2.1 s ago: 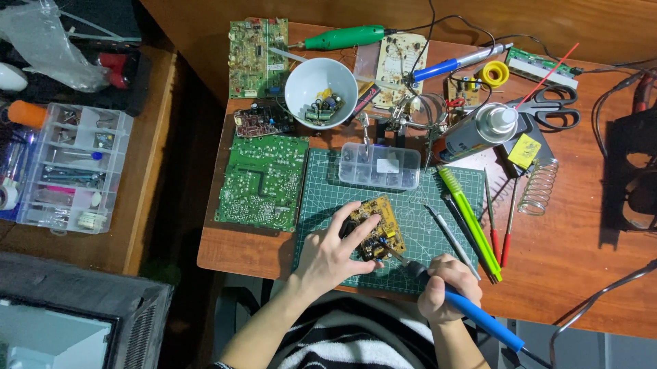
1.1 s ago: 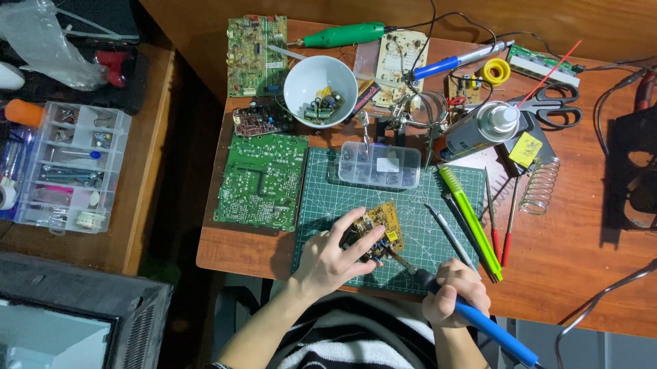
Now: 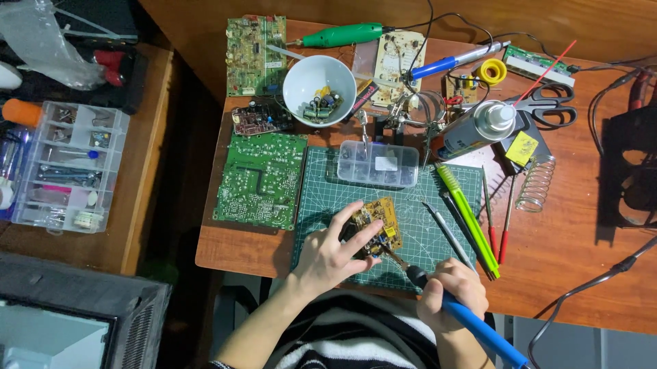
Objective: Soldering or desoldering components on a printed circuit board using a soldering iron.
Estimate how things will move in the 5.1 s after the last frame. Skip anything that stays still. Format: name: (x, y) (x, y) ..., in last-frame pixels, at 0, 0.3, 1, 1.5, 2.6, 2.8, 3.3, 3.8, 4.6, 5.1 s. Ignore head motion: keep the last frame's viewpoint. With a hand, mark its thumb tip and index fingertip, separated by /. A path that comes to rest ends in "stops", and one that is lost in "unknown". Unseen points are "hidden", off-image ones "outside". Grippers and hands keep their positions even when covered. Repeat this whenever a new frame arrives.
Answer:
soldering iron with long blue handle and black collar: (456, 307) (449, 299) (456, 292) (459, 288) (454, 287) (461, 287) (458, 283) (455, 286) (489, 285) (485, 282)
right hand: (433, 279)/(430, 283) (423, 271)/(421, 278) (428, 264)/(426, 270) (433, 261)/(431, 267) (426, 260)/(425, 267) (436, 261)/(433, 267) (430, 253)/(432, 268) (429, 255)/(426, 266) (480, 265)/(473, 265) (469, 271)/(470, 253)

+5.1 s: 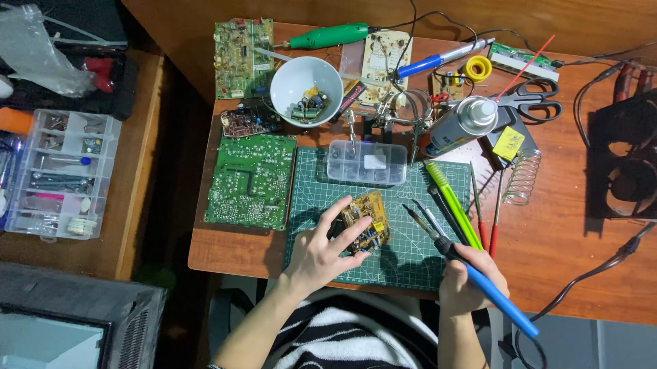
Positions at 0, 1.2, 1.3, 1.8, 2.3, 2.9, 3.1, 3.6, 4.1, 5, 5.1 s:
soldering iron with long blue handle and black collar: (474, 276) (490, 279) (490, 279) (467, 288) (445, 284) (439, 282) (440, 283) (440, 282) (448, 279) (442, 279) (442, 279)
right hand: (457, 265)/(459, 247) (465, 260)/(469, 254) (464, 259)/(467, 253) (441, 273)/(446, 265) (417, 270)/(424, 261) (408, 264)/(414, 257) (410, 265)/(415, 258) (409, 264)/(413, 257) (418, 263)/(421, 256) (410, 260)/(414, 254) (411, 260)/(416, 254)

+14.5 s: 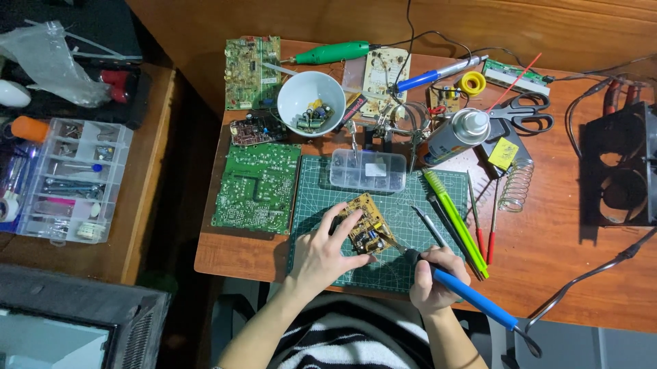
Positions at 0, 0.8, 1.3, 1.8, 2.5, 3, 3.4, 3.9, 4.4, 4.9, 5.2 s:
soldering iron with long blue handle and black collar: (452, 283) (454, 296) (452, 298) (452, 297) (453, 298) (455, 298) stops
left hand: (372, 258)/(358, 212) (373, 261)/(361, 215) (373, 266)/(360, 213) (375, 265)/(359, 212) (372, 262)/(363, 216) (374, 253)/(360, 213) (367, 237)/(358, 211) (361, 230)/(354, 224) (373, 237)/(357, 221) (367, 233)/(357, 223) (363, 227)/(358, 221)
right hand: (424, 262)/(425, 258) (429, 276)/(430, 271) (426, 279)/(429, 276) (426, 277)/(428, 274) (428, 278)/(430, 273) (429, 277)/(431, 272) (430, 277)/(431, 272) (430, 277)/(433, 271) stops

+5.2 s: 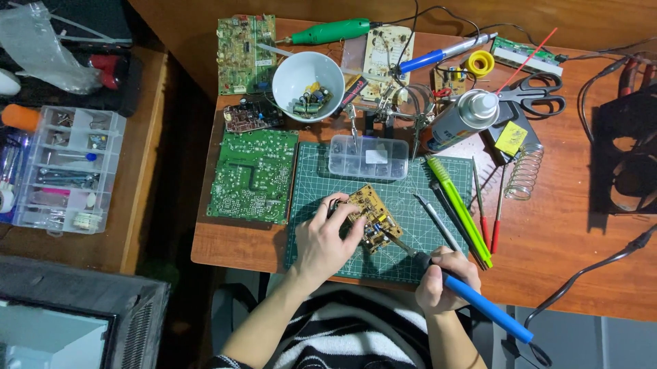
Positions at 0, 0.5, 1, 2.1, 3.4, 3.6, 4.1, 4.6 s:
soldering iron with long blue handle and black collar: (461, 289) (474, 291) (499, 291) (487, 283) (490, 291) (490, 290) (478, 276) (488, 282)
left hand: (363, 217)/(358, 210) (364, 239)/(365, 209) (376, 254)/(364, 219) (372, 248)/(367, 211) stops
right hand: (436, 268)/(440, 264) (447, 269)/(452, 264) (476, 266)/(482, 265) (463, 257)/(464, 255) (469, 267)/(475, 265) (469, 265)/(474, 263) (455, 251)/(457, 248) (466, 259)/(470, 256)

